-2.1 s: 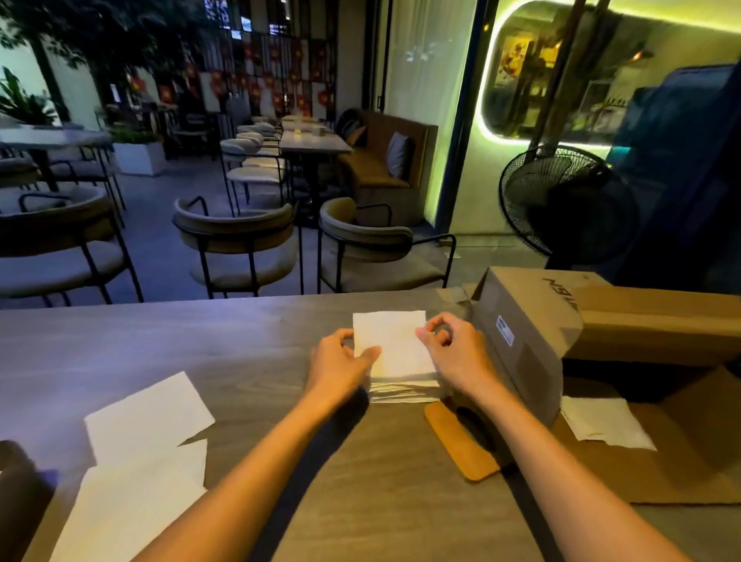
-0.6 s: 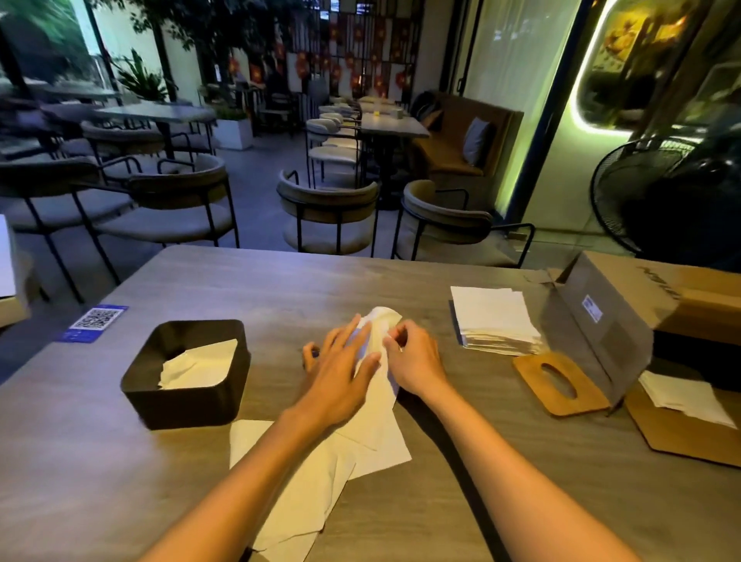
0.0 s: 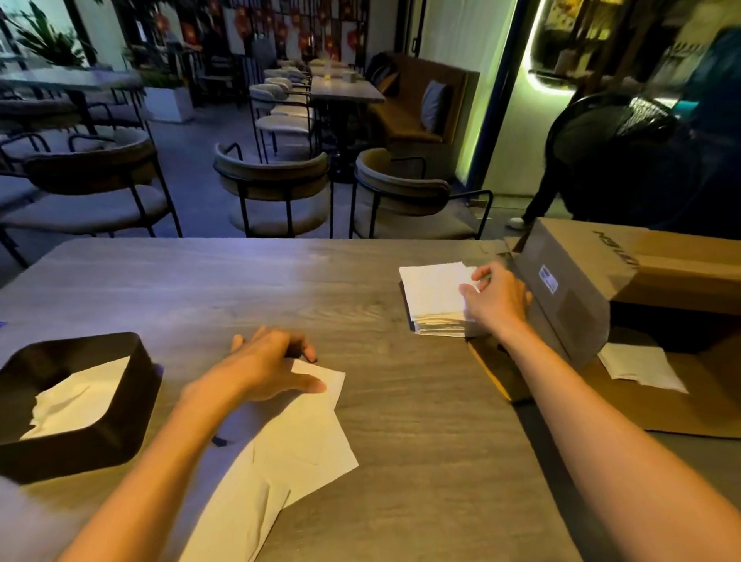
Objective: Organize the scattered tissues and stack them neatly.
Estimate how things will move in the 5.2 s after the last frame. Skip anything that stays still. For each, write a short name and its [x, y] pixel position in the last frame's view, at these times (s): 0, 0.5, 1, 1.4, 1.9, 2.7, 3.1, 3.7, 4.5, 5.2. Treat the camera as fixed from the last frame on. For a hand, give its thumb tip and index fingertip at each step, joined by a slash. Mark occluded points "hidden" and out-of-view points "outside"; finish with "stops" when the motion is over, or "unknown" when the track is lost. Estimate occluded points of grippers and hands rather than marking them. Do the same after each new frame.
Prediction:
pair of white tissues: [303, 435] [357, 347] [403, 289] [454, 282] [452, 253] [485, 245] [449, 288] hidden hidden hidden
white tissue: [232, 516] [232, 516] [232, 516] [232, 516] [232, 516] [232, 516] [232, 516] [232, 516] [327, 369] [451, 300]
left hand: [324, 376]/[309, 361] [353, 295]/[349, 294] [380, 283]/[381, 281] [433, 282]/[417, 255] [423, 270]/[416, 273] [429, 287]/[417, 263] [407, 283]/[394, 260] [251, 371]/[268, 363] [275, 385]/[278, 389] [430, 286]/[418, 254]
right hand: [461, 284]/[471, 282] [369, 318]/[368, 317] [429, 265]/[423, 264] [476, 268]/[480, 288] [475, 246]/[468, 247] [509, 227]/[503, 229] [471, 280]/[483, 276] [244, 422]/[274, 423] [347, 373]/[356, 359] [472, 230]/[476, 231]

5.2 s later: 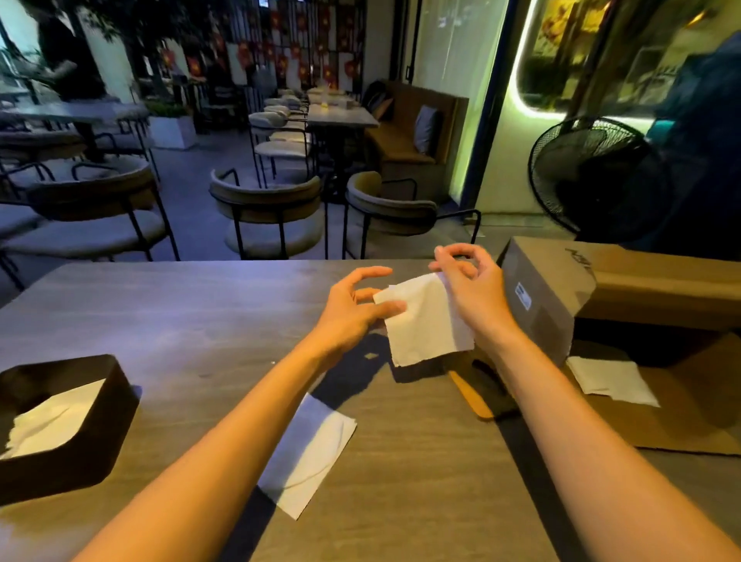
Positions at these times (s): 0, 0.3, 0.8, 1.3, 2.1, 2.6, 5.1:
white tissue: [424, 319] [427, 300] [414, 310] hidden hidden hidden hidden
creased white tissue: [308, 455] [308, 455] [308, 455] [317, 433] [376, 358] [344, 371] [356, 425]
left hand: [400, 306]/[389, 275] [409, 281]/[400, 259] [370, 329]/[369, 319] [306, 387]/[304, 384] [359, 359]/[372, 360] [292, 331]/[329, 357] [327, 419]/[342, 381]
right hand: [438, 252]/[444, 252] [439, 290]/[453, 278] [418, 312]/[436, 283] [320, 377]/[324, 389] [397, 304]/[393, 309] [365, 387]/[363, 366] [385, 422]/[357, 414]

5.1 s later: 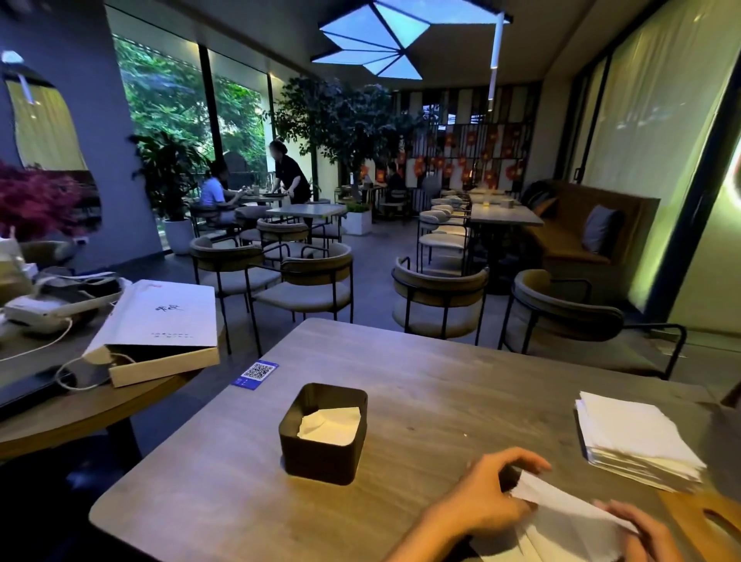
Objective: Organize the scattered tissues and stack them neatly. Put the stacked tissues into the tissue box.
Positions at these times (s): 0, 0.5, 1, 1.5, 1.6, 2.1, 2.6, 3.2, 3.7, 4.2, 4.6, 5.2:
stack of white tissues: [636, 438] [636, 438] [636, 438] [636, 438] [636, 438] [636, 438] [636, 438] [640, 440] [578, 407] [519, 419] [562, 429] [603, 451]
black tissue box: [324, 433] [324, 433] [324, 433] [324, 433] [324, 433] [324, 433] [324, 433] [324, 433] [324, 433] [324, 433] [407, 453] outside
creased white tissue: [562, 524] [565, 514] [558, 544] [522, 540] [523, 539] [541, 541] [634, 412] hidden hidden hidden hidden hidden
left hand: [533, 505]/[551, 472] [525, 476]/[541, 462] [559, 543]/[535, 462] [473, 472]/[492, 454] [465, 461]/[483, 445] [530, 487]/[523, 477] [613, 391]/[607, 384] [612, 441]/[612, 420] [533, 388]/[543, 396] [391, 383]/[368, 358] [440, 394]/[406, 396] [534, 378]/[543, 396]

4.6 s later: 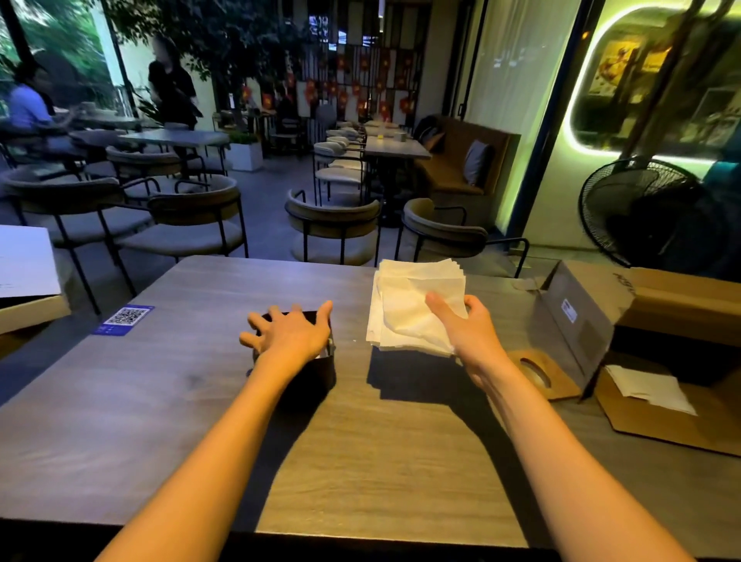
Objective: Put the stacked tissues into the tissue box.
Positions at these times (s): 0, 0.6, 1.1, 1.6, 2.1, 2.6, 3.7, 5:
stack of white tissues: [417, 307] [433, 312] [416, 337] [436, 349] [428, 356] [437, 362] [436, 368] [433, 368]
black tissue box: [295, 359] [439, 384] stops
left hand: [325, 304]/[296, 314] [397, 271]/[411, 291] [396, 332]/[385, 302] [419, 339]/[407, 309] [416, 349]/[403, 316] [418, 335]/[418, 299] [405, 368]/[424, 351] [693, 433]/[699, 411]
right hand: [429, 294]/[442, 295] [441, 303]/[445, 301] [427, 329]/[453, 316] [460, 342]/[483, 328] [453, 353]/[471, 340] [446, 331]/[451, 293] [461, 379]/[440, 356] [687, 379]/[693, 395]

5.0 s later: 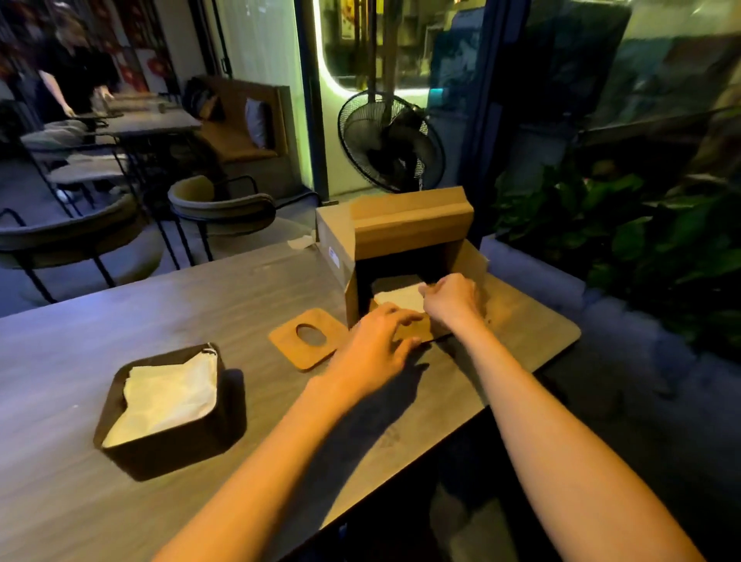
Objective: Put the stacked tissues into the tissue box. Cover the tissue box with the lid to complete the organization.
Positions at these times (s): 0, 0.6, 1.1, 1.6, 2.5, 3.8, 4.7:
black tissue box: [166, 414] [166, 414] [166, 414] [166, 414] [166, 414] [166, 414] [176, 436]
wooden lid with oval hole: [310, 338] [310, 338] [310, 338] [310, 338] [310, 338] [177, 380] [163, 392]
small bunch of white tissues: [402, 299] [404, 298] [330, 316] [161, 383] [186, 392] hidden hidden
left hand: [420, 338]/[423, 315] [404, 303]/[372, 291] [303, 316]/[287, 292] [137, 383]/[114, 345] [158, 407]/[174, 373] [134, 376]/[136, 343] [124, 393]/[129, 354]
right hand: [421, 285]/[432, 295] [416, 290]/[423, 299] [345, 290]/[358, 289] [200, 357]/[195, 353] [208, 392]/[194, 383] [162, 415]/[134, 393] [152, 393]/[156, 352]

